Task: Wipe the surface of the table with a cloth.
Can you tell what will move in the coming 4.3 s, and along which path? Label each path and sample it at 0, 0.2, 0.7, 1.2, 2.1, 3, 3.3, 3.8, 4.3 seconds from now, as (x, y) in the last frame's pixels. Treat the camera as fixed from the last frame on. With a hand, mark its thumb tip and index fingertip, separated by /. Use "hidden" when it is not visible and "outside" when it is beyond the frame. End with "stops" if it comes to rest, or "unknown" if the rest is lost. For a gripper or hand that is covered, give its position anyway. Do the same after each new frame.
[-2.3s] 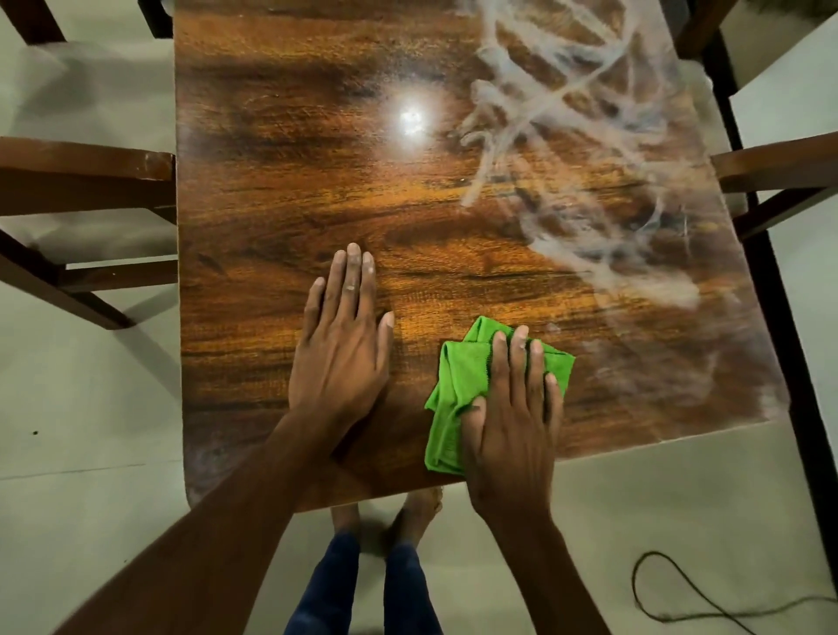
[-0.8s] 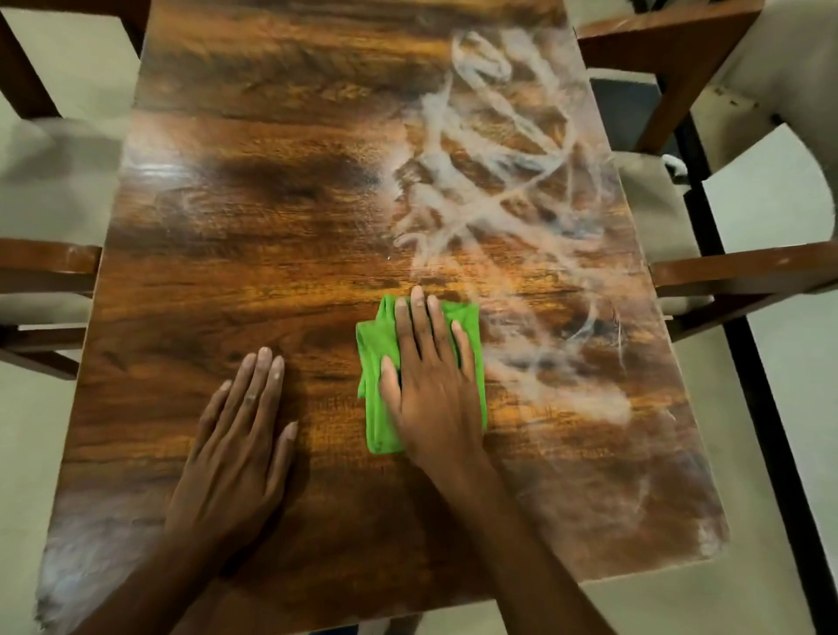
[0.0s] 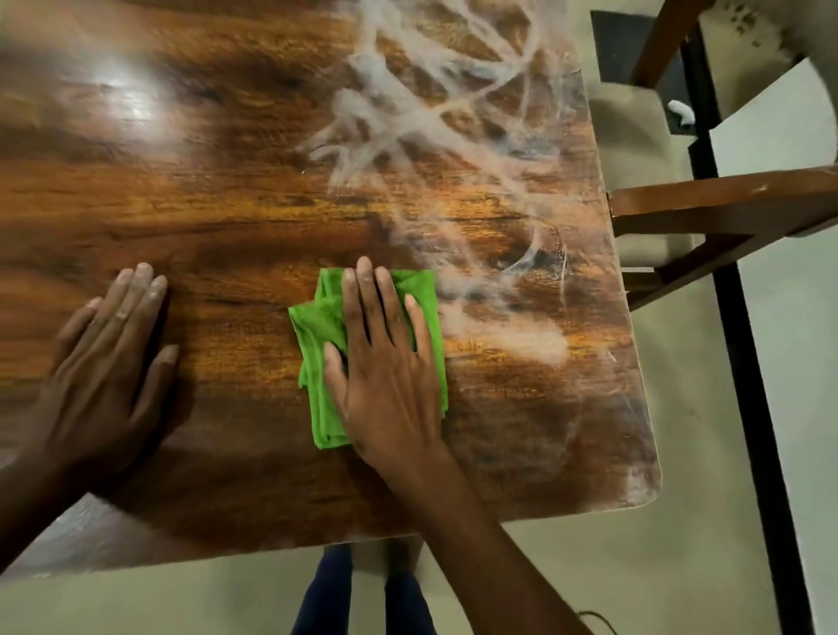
green cloth: (371, 354) (399, 434) (373, 314) (439, 364) (481, 276) (539, 303) (586, 426) (557, 311) (572, 316)
left hand: (167, 349)/(153, 281) (167, 347)/(155, 278) (169, 348)/(161, 278) (373, 326)/(348, 264) (395, 286)/(365, 236) (392, 287)/(363, 237) (392, 286)/(361, 235) (405, 317)/(352, 278) (518, 418)/(457, 398)
right hand: (336, 343)/(365, 276) (362, 423)/(389, 353) (342, 297)/(368, 235) (401, 344)/(423, 281) (461, 257)/(488, 204) (527, 292)/(540, 233) (568, 421)/(575, 361) (541, 309)/(540, 243) (564, 343)/(560, 275)

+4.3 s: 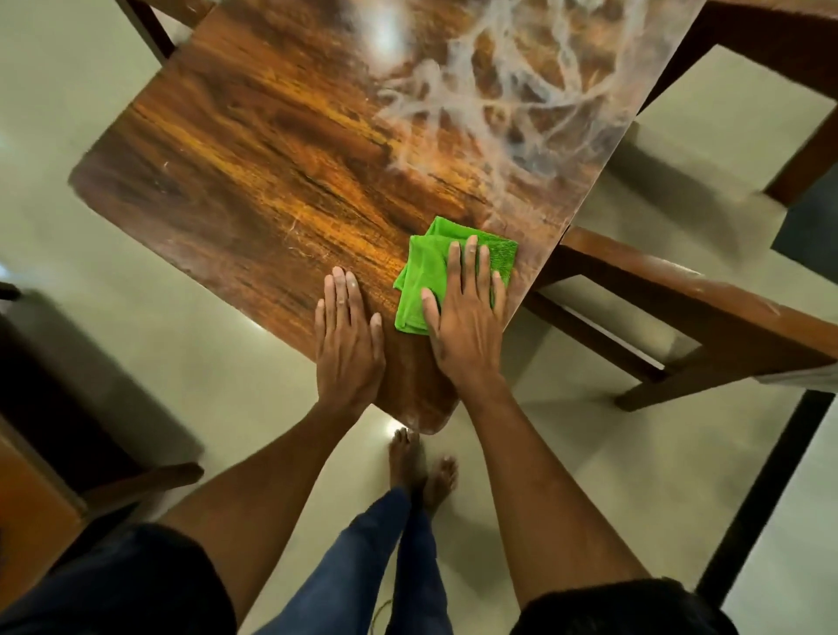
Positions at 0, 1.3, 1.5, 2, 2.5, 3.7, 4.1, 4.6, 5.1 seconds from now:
green cloth: (453, 278) (451, 309) (498, 246) (397, 238) (431, 210) (465, 152) (488, 149) (466, 120) (476, 102)
left hand: (369, 312)/(344, 276) (362, 335)/(313, 322) (365, 336)/(315, 325) (367, 334)/(316, 326) (366, 335)/(315, 327) (418, 176)/(370, 167) (421, 182)/(377, 172) stops
right hand: (431, 288)/(466, 247) (461, 337)/(433, 295) (505, 280)/(490, 233) (383, 257)/(362, 215) (417, 236)/(399, 189) (451, 178)/(428, 139) (468, 178)/(445, 135) (450, 148)/(427, 108) (454, 126)/(433, 87)

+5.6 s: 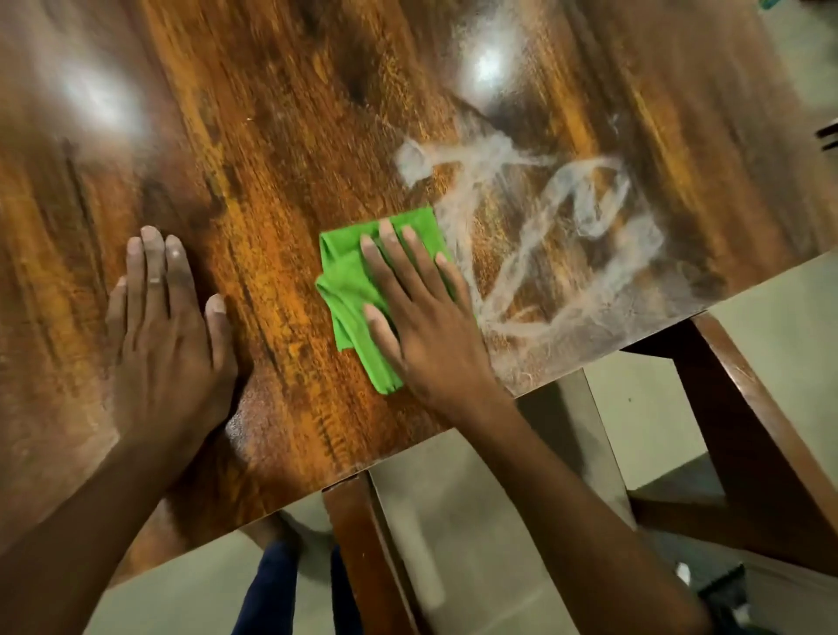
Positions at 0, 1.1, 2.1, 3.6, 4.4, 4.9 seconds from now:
green cloth: (390, 295) (463, 321) (474, 312) stops
left hand: (209, 298)/(160, 239) (389, 282)/(365, 226) unknown
right hand: (370, 302)/(379, 238) (455, 333)/(467, 271) unknown

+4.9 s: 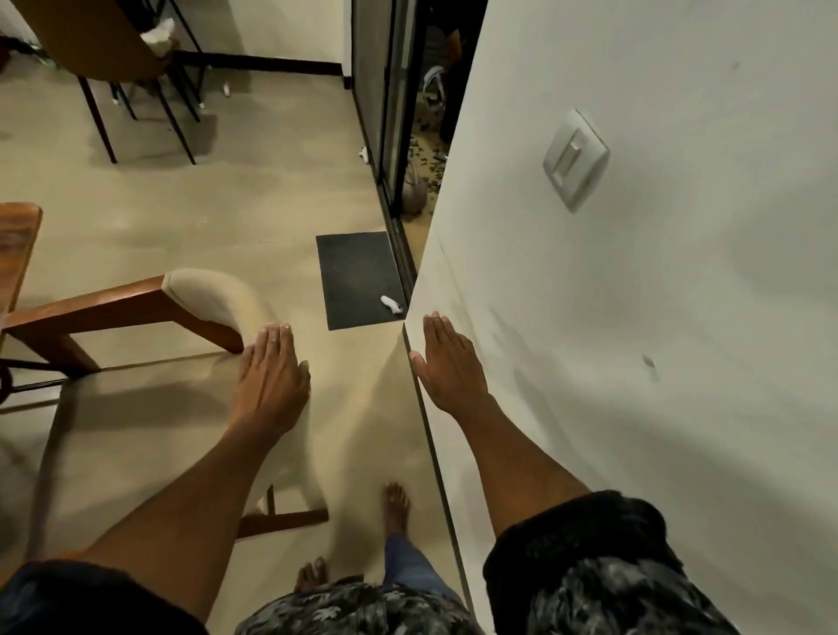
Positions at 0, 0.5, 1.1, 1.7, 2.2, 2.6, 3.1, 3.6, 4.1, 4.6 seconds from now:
left hand: (301, 358)/(278, 323) (279, 298)/(249, 272) (280, 225)/(255, 212) (214, 184)/(179, 179) (158, 153)/(121, 148) (110, 122)/(73, 118) (25, 119)/outside outside outside outside
right hand: (417, 350)/(431, 316) (386, 279)/(388, 249) (372, 210)/(378, 199) (293, 149)/(287, 133) (231, 112)/(224, 97) (194, 84)/(186, 70) (93, 85)/(72, 70) outside outside outside

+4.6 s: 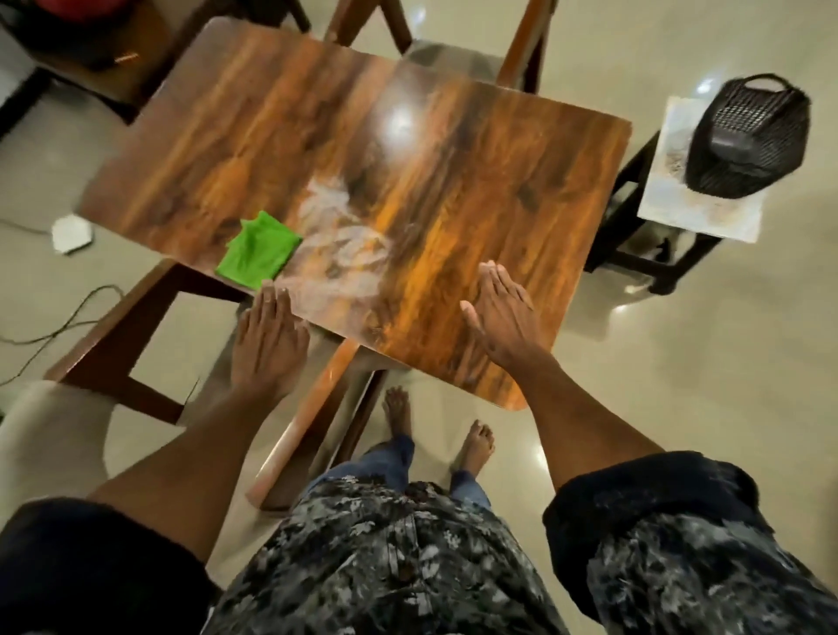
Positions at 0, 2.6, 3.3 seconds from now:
green cloth: (259, 250) (252, 248) (268, 192)
left hand: (300, 323)/(277, 293) (213, 211)/(209, 191) (224, 218)/(218, 198)
right hand: (468, 298)/(488, 264) (238, 249)/(252, 218) (259, 191)/(273, 166)

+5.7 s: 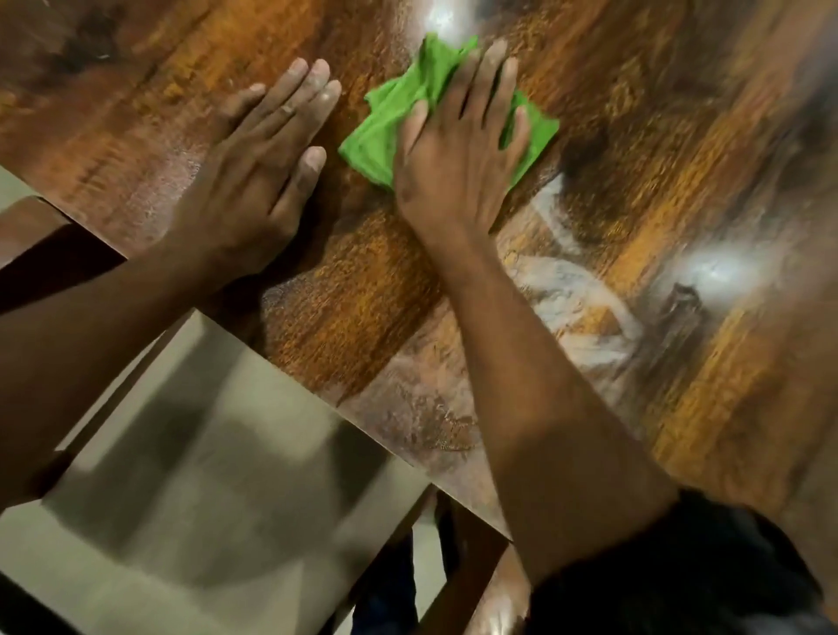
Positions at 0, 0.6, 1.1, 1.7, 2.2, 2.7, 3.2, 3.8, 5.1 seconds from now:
green cloth: (445, 120) (487, 122) (520, 124) (331, 317) (533, 153) (435, 356) (515, 309) (580, 266) hidden

